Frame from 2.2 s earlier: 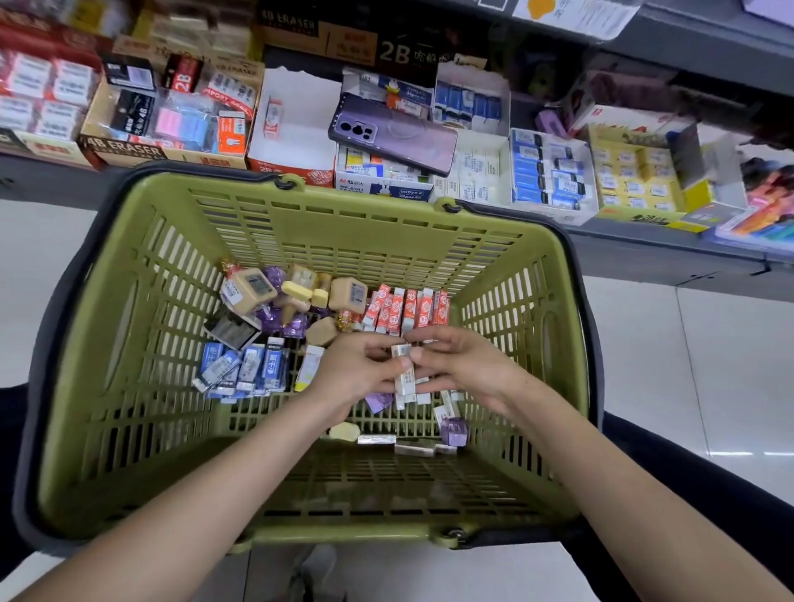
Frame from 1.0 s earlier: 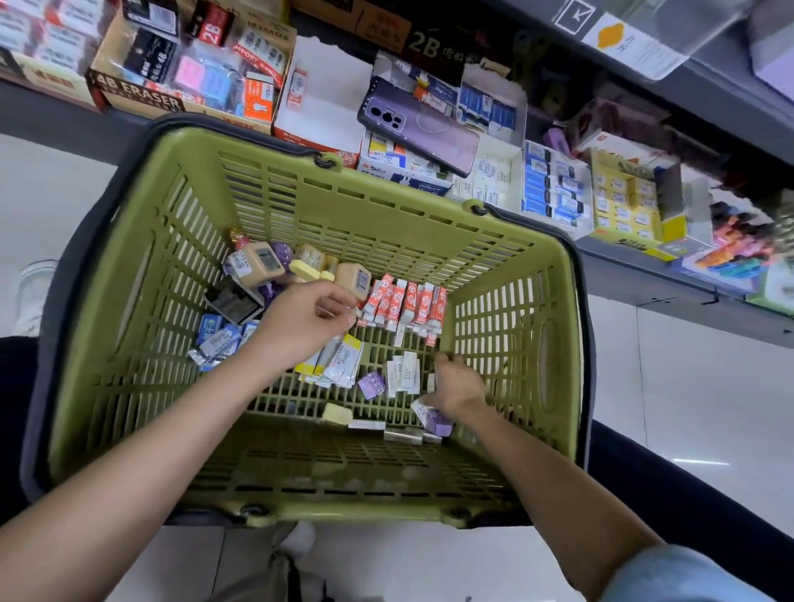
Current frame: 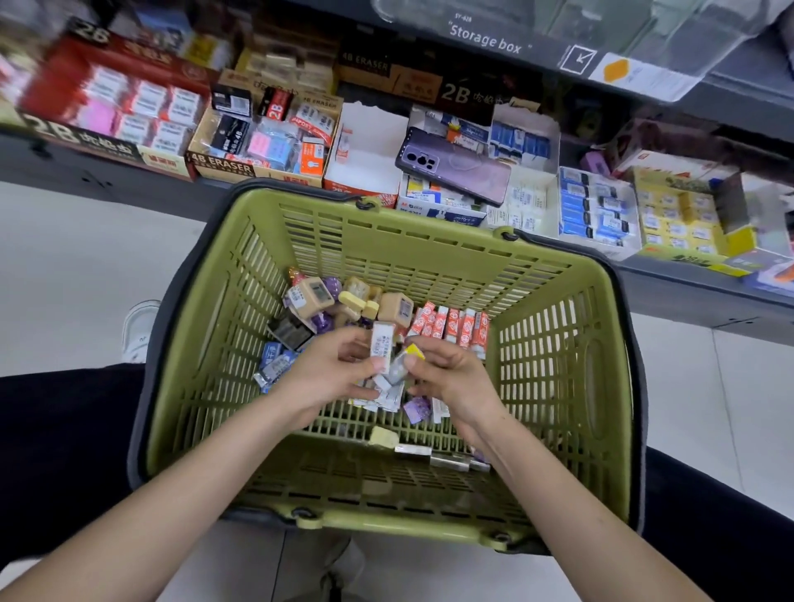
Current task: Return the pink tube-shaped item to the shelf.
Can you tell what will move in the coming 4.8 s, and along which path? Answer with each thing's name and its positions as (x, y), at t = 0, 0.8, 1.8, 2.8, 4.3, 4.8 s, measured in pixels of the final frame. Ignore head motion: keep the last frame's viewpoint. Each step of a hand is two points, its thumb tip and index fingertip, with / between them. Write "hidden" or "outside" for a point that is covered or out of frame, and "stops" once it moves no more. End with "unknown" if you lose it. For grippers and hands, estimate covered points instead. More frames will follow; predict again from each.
white wrapped eraser: (449, 462) (449, 462) (449, 462) (444, 459) (422, 377) (377, 355)
white wrapped eraser: (479, 465) (479, 465) (479, 465) hidden (439, 396) (475, 398)
white wrapped eraser: (471, 436) (471, 436) (472, 442) (404, 374) (405, 374) (364, 353)
white eraser with yellow end: (403, 365) (398, 355) (375, 372) hidden hidden hidden
left hand: (385, 363)/(389, 346) (399, 373)/(400, 358) (388, 384)/(390, 344) (407, 383)/(410, 362) (427, 374)/(428, 356) (377, 354)/(375, 338)
right hand: (403, 361)/(402, 341) (404, 355)/(399, 338) (460, 426)/(473, 414) (445, 456)/(455, 448) (434, 400)/(434, 380) (482, 389)/(473, 374)

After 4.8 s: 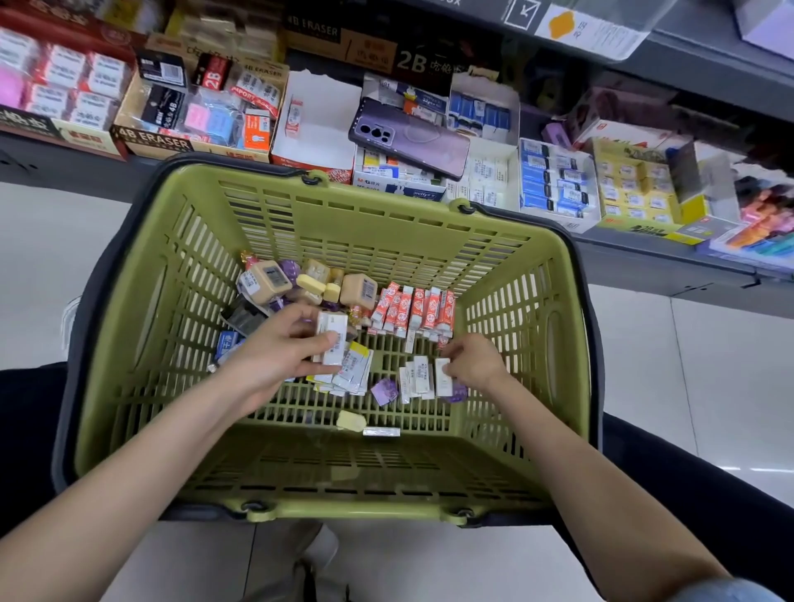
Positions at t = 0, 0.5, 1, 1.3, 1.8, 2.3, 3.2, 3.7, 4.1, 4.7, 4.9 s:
white wrapped eraser: (381, 432) (381, 432) (381, 432) (381, 432) (381, 432) (381, 432) (381, 432) (399, 438) (443, 374) stops
white wrapped eraser: (336, 339) (349, 343) (363, 353) (407, 366) (442, 381) (442, 379) (441, 375) (441, 375) hidden hidden hidden
white wrapped eraser: (324, 338) (337, 342) (349, 351) (394, 360) (372, 341) (393, 356) hidden hidden hidden hidden hidden
left hand: (336, 337)/(335, 321) (348, 340)/(345, 321) (365, 349)/(358, 327) (409, 369)/(403, 346) (376, 345)/(374, 314) (397, 360)/(396, 328) (328, 361)/(333, 327) (285, 419)/(278, 391) (281, 417)/(263, 391) (277, 413)/(264, 396) (276, 414)/(264, 398)
right hand: (449, 367)/(440, 353) (439, 368)/(434, 358) (429, 368)/(427, 356) (404, 356)/(401, 343) (458, 374)/(440, 356) (392, 345)/(393, 336) (389, 422)/(385, 413) (398, 434)/(399, 429) (448, 369)/(449, 364) (335, 423)/(369, 429) (330, 426)/(365, 429)

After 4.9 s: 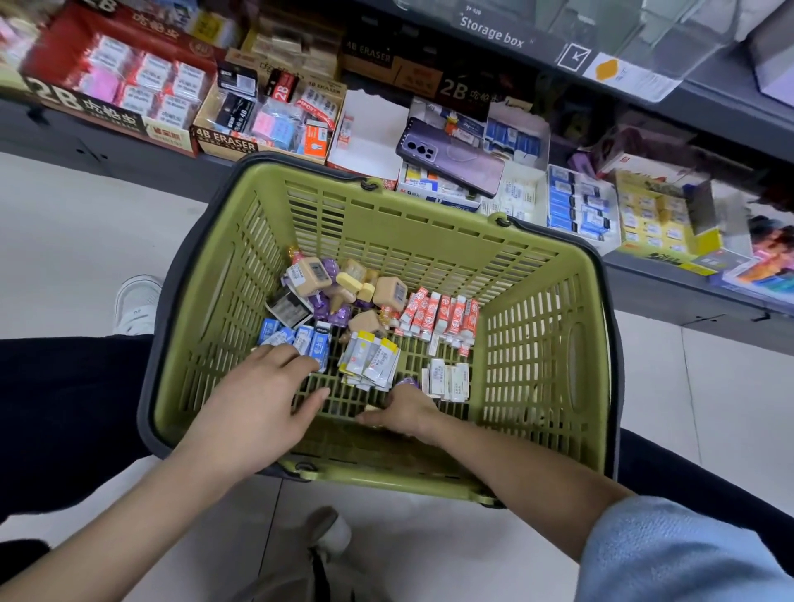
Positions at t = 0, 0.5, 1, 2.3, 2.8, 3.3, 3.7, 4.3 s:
small bottle-shaped item with pale yellow cap: (370, 415) (396, 395) (337, 332) (304, 346) (349, 268) (355, 266) (347, 265) (347, 265)
small purple bottle-shaped item: (407, 382) (407, 386) (408, 389) (419, 340) (384, 278) stops
small purple bottle-shaped item: (465, 431) (465, 431) (465, 431) (465, 431) (465, 431) (465, 431) (457, 427) (439, 358)
left hand: (325, 390)/(308, 379) (389, 388)/(384, 373) (345, 340)/(339, 321) (305, 355)/(295, 339) (348, 272)/(346, 250) (341, 279)/(341, 258) (273, 272)/(266, 241) (244, 285)/(243, 231)
right hand: (355, 416)/(387, 424) (392, 428)/(386, 379) (404, 390)/(404, 357) (402, 347)/(417, 327) (372, 282)/(388, 263) (432, 335)/(433, 322) (444, 435)/(458, 419) (429, 373)/(438, 347)

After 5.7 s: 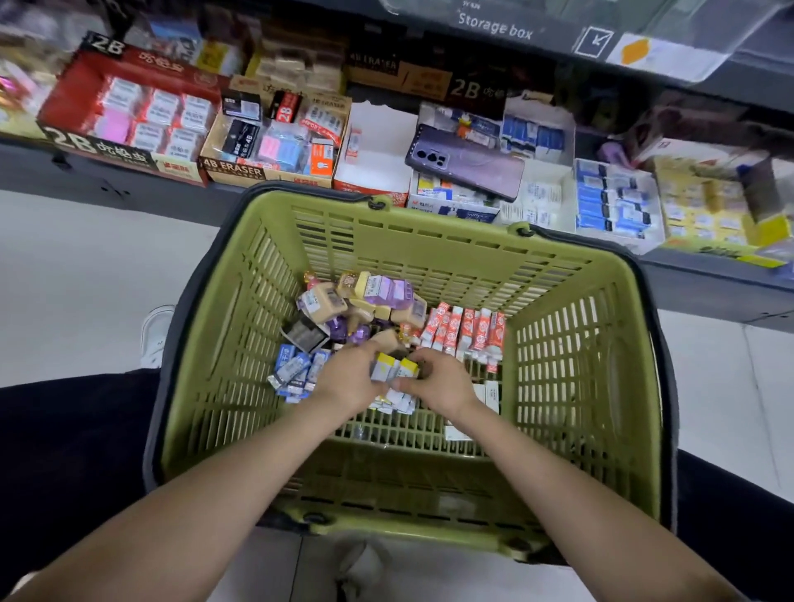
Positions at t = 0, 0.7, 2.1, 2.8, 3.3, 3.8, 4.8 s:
white and grey eraser with yellow end: (383, 367) (350, 397) (383, 428) (383, 428) (375, 437) (387, 438) (382, 430)
white and grey eraser with yellow end: (404, 374) (426, 428) (420, 427) stops
white and grey eraser with yellow end: hidden (390, 380) (390, 380) (390, 380) (389, 403) (395, 392) (429, 432)
left hand: (394, 381)/(386, 344) (349, 400)/(350, 374) (382, 394)/(375, 379) (378, 377)/(370, 365) (377, 439)/(374, 420) (389, 441)/(384, 428) (385, 379)/(372, 370)
right hand: (389, 378)/(404, 362) (424, 421)/(424, 408) (425, 427)/(425, 412) (385, 373)/(395, 356) (383, 392)/(387, 367) (392, 375)/(388, 362) (430, 425)/(437, 413)

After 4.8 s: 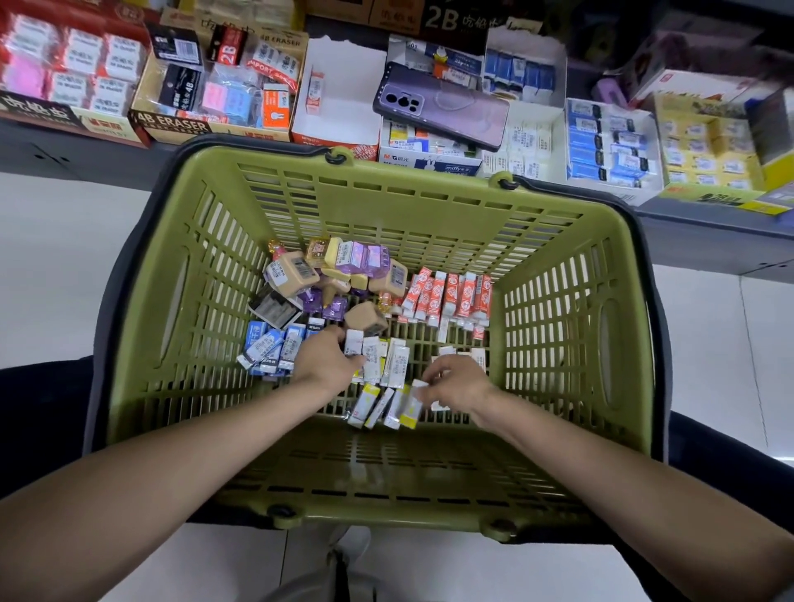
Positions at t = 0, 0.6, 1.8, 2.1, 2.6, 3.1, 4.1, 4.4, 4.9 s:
white wrapped eraser: hidden hidden (378, 350) (324, 336) (350, 344) (428, 356) hidden hidden hidden
white wrapped eraser: hidden hidden (393, 363) (384, 349) (428, 357) (453, 367) (483, 363) (491, 347) (491, 347)
left hand: (365, 352)/(351, 344) (350, 355)/(339, 353) (380, 344)/(380, 323) (330, 336)/(326, 315) (354, 342)/(354, 320) (439, 357)/(435, 333) (368, 354)/(371, 310) (368, 353)/(358, 316) (354, 342)/(354, 327)
right hand: (414, 397)/(421, 385) (379, 358)/(399, 327) (394, 352)/(405, 329) (368, 356)/(373, 327) (424, 354)/(426, 333) (454, 339)/(452, 321) (490, 351)/(476, 340) (409, 351)/(411, 329) (419, 352)/(416, 345)

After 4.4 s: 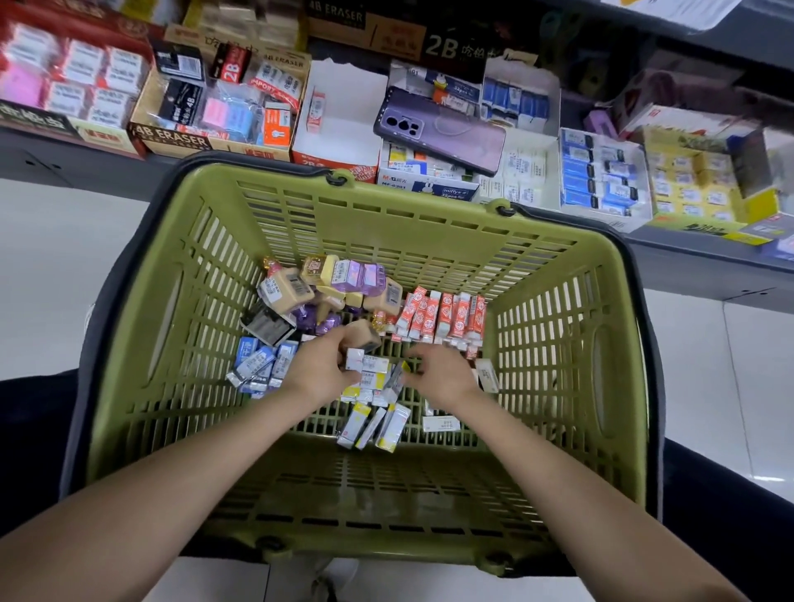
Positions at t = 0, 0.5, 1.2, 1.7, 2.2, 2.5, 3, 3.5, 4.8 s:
white and grey eraser with yellow end: (397, 377) (404, 383) (389, 425) stops
white and grey eraser with yellow end: (354, 362) (348, 357) (346, 431) (336, 425) (336, 425) (336, 425) (336, 425) hidden hidden
white wrapped eraser: hidden (371, 364) (371, 364) (368, 364) (436, 352) (480, 385) stops
left hand: (361, 372)/(352, 334) (348, 361)/(347, 345) (339, 423)/(341, 409) (340, 391)/(327, 372) (353, 377)/(346, 364) (367, 390)/(370, 349) (345, 375)/(339, 370) (325, 406)/(337, 394) (333, 401)/(340, 373)
right hand: (403, 370)/(405, 348) (412, 372)/(409, 364) (408, 414)/(404, 405) (362, 384)/(372, 343) (449, 358)/(442, 343) (483, 392)/(479, 386) (399, 370)/(391, 354) (377, 376)/(385, 355) (364, 384)/(369, 359)

